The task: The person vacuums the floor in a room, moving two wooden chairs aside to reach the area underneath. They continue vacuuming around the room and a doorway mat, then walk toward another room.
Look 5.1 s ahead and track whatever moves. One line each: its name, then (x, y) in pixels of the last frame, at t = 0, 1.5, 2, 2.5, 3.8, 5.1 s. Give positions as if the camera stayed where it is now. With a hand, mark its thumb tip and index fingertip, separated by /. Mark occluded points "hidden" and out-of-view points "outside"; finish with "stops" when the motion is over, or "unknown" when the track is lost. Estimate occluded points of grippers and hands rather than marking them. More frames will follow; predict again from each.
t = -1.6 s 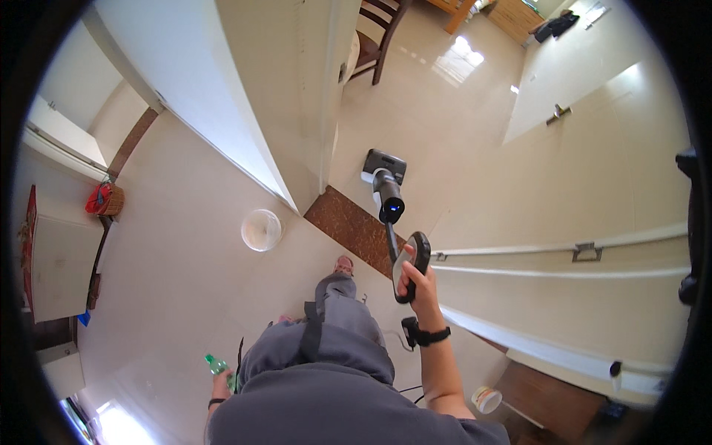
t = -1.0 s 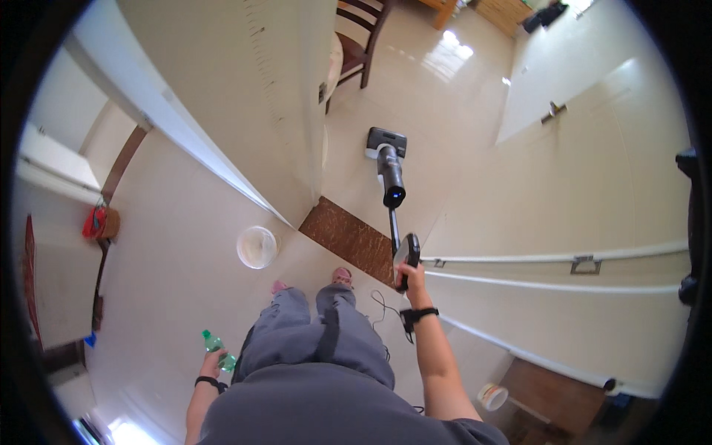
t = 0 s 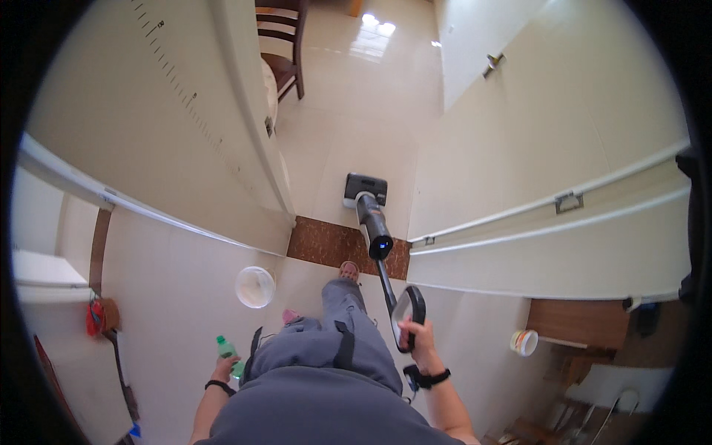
black cordless vacuum cleaner: (375, 228) (384, 295) (408, 183) (423, 135) (409, 284) (387, 385)
green plastic bottle: (230, 356) (240, 330) (246, 369) (267, 389) (263, 397) (239, 397)
left hand: (239, 359)/(232, 353) (248, 334)/(242, 327) (256, 367)/(250, 365) (276, 387)/(269, 386) (271, 396)/(263, 393) (248, 401)/(241, 393)
right hand: (401, 324)/(408, 329) (423, 399)/(427, 404) (418, 244)/(425, 253) (423, 186)/(426, 189) (450, 356)/(455, 365) outside

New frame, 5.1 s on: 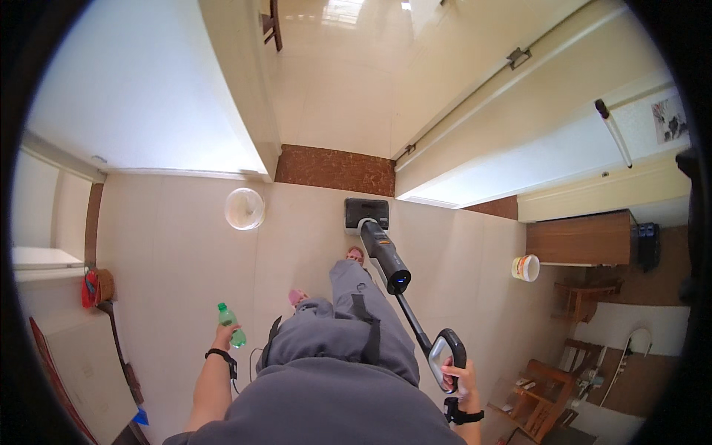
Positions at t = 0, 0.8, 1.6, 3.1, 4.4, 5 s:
black cordless vacuum cleaner: (385, 258) (396, 98) (378, 11) outside outside outside
green plastic bottle: (230, 325) (305, 146) (369, 28) outside outside outside
cream door with metal handle: (467, 50) (467, 50) (467, 50) (454, 12) (456, 34) outside
panda plush toy: hidden hidden hidden outside (434, 26) outside
left hand: (239, 326)/(232, 321) (318, 159)/(307, 142) (375, 27)/(378, 33) outside outside outside
right hand: (443, 367)/(447, 368) (406, 156)/(412, 162) (382, 31)/(371, 38) (444, 18)/(450, 18) (430, 4)/(425, 6) outside

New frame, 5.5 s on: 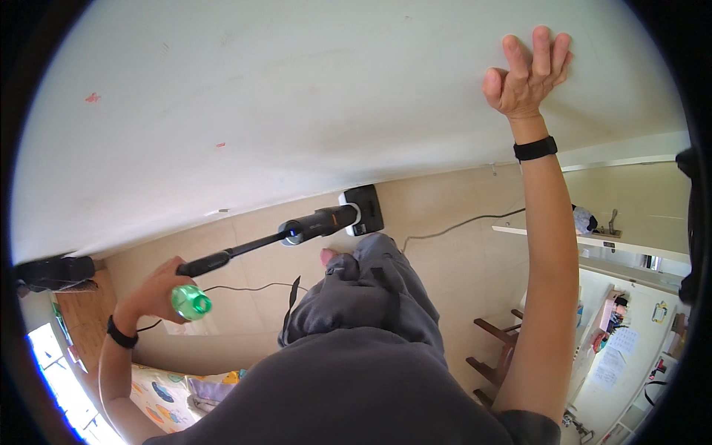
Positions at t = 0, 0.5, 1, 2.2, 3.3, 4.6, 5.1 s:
black cordless vacuum cleaner: (311, 226) (315, 223) (298, 226) (307, 216) (430, 262) (538, 224) (536, 232)
green plastic bottle: (190, 303) (191, 268) (192, 270) (177, 263) (195, 360) (440, 371) (518, 400)
cream door with metal handle: (623, 206) (623, 206) (623, 206) (623, 206) (685, 256) (656, 252) (654, 244)
panda plush toy: (583, 219) (583, 219) (583, 219) (583, 219) (586, 254) (599, 293) (602, 294)
left hand: (188, 321)/(192, 293) (191, 290)/(195, 260) (191, 286)/(196, 260) (178, 276)/(179, 254) (204, 381)/(208, 352) (425, 404)/(447, 360) (465, 442)/(544, 360)
right hand: (493, 66)/(503, 31) (498, 74)/(510, 41) (415, 20)/outside (443, 65)/(441, 28) (602, 258)/(623, 245) (605, 290)/(613, 286) (605, 293)/(614, 291)

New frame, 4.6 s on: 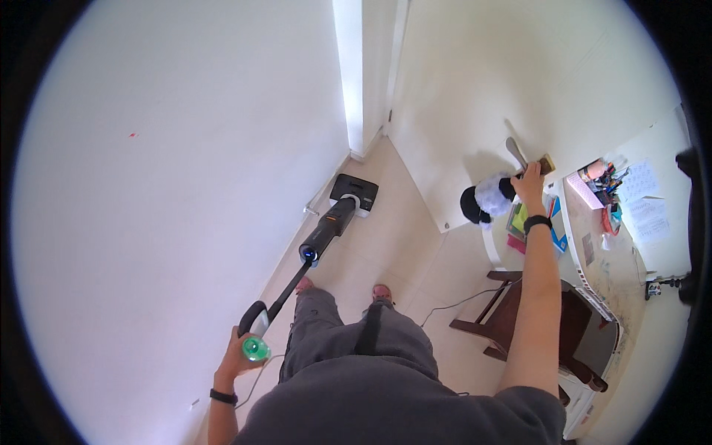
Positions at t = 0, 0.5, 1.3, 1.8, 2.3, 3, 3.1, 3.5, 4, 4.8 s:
black cordless vacuum cleaner: (324, 234) (301, 254) (348, 221) (371, 230) (348, 306) (364, 284) (375, 268) (395, 246) (359, 334) (371, 300)
green plastic bottle: (256, 349) (197, 343) (286, 327) (339, 349) (291, 433) (306, 391) (325, 380) (361, 359) (323, 418) (305, 410)
cream door with metal handle: (501, 100) (498, 92) (491, 91) (479, 109) stops
panda plush toy: (488, 199) (504, 193) (505, 189) (504, 180) stops
left hand: (262, 365)/(255, 344) (205, 355)/(198, 336) (292, 341)/(282, 321) (347, 361)/(336, 343) (301, 440)/(291, 426) (315, 402)/(305, 388) (334, 388)/(328, 372) (369, 368)/(363, 352) (336, 423)/(327, 411) (323, 411)/(307, 402)
right hand: (515, 179)/(527, 164) (529, 175)/(543, 162) (527, 167)/(537, 158) (525, 158)/(533, 148) (518, 159)/(528, 147) (522, 144)/(533, 127) (523, 142)/(533, 126) (525, 148)/(537, 127) (396, 353)/(389, 346) (376, 331)/(381, 335)

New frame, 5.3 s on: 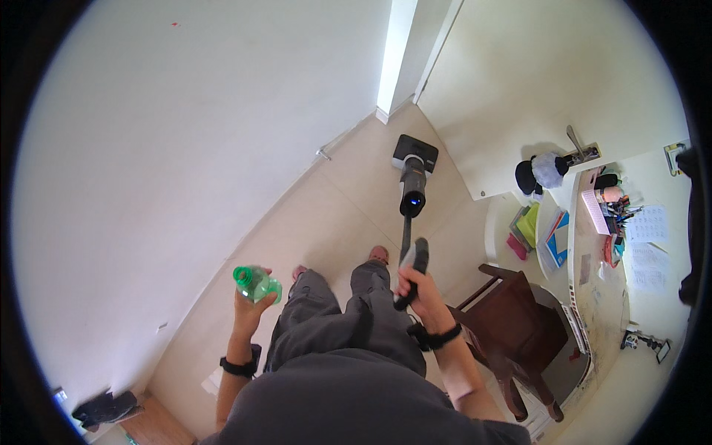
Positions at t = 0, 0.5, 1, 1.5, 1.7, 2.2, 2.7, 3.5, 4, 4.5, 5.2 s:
black cordless vacuum cleaner: (413, 191) (356, 270) (350, 298) (373, 209) (370, 187) (328, 256) (276, 335) (372, 271) (340, 330) (331, 341) (430, 254)
green plastic bottle: (257, 285) (245, 218) (215, 248) (182, 291) (176, 316) (200, 271) (209, 265) (212, 287) (245, 262) (345, 211) (559, 149)
cream door with metal handle: (528, 83) (528, 83) (528, 83) (528, 83) (528, 83) (528, 83) (528, 83) (528, 83) (528, 83) (528, 83) (554, 63)
left hand: (275, 296)/(262, 273) (252, 233)/(254, 211) (223, 258)/(223, 240) (193, 299)/(185, 282) (186, 320)/(176, 303) (206, 285)/(205, 266) (210, 279)/(216, 262) (217, 299)/(219, 282) (247, 276)/(253, 260) (345, 227)/(356, 198) (549, 158)/(565, 149)
right hand: (403, 270)/(409, 277) (358, 403)/(361, 408) (375, 417)/(376, 429) (378, 282)/(380, 295) (359, 235)/(359, 248) (318, 359)/(317, 367) (252, 428)/(252, 433) (337, 318)/(334, 326) (279, 401)/(281, 408) (250, 413)/(249, 418) (318, 337)/(314, 341)

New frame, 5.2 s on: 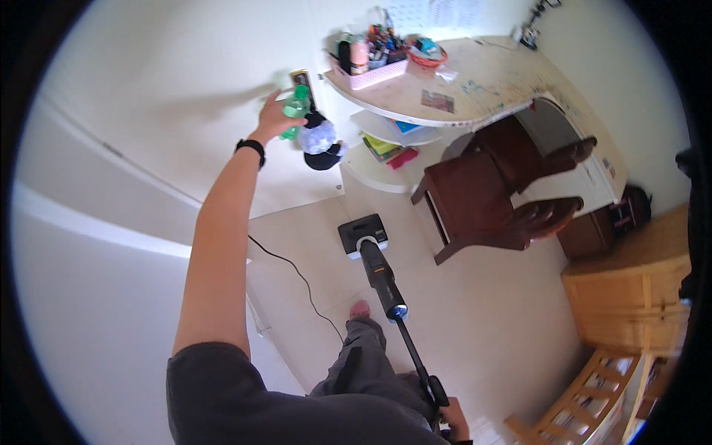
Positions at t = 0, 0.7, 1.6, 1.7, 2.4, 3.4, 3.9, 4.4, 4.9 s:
black cordless vacuum cleaner: (383, 280) (397, 325) (414, 348) (415, 343) (436, 389) (454, 364) (439, 399) (445, 400) (507, 360)
green plastic bottle: (295, 111) (281, 167) (210, 234) (209, 235) (322, 358) (285, 336) (311, 319) (360, 326) (405, 347)
cream door with metal handle: (200, 100) (204, 115) (205, 174) (201, 176) (228, 293) stops
panda plush toy: (320, 142) (310, 198) (241, 262) (239, 262) (223, 290) stops
left hand: (303, 127)/(297, 102) (292, 176)/(286, 150) (221, 238)/(209, 218) (220, 238)/(203, 219) (344, 366)/(304, 331) (305, 346)/(268, 314) (325, 327)/(308, 304) (370, 335)/(364, 323) (414, 356)/(403, 335)
right hand: (434, 409)/(437, 412) (414, 440)/(421, 444) outside outside outside (433, 443)/outside outside outside (484, 409)/(482, 415)

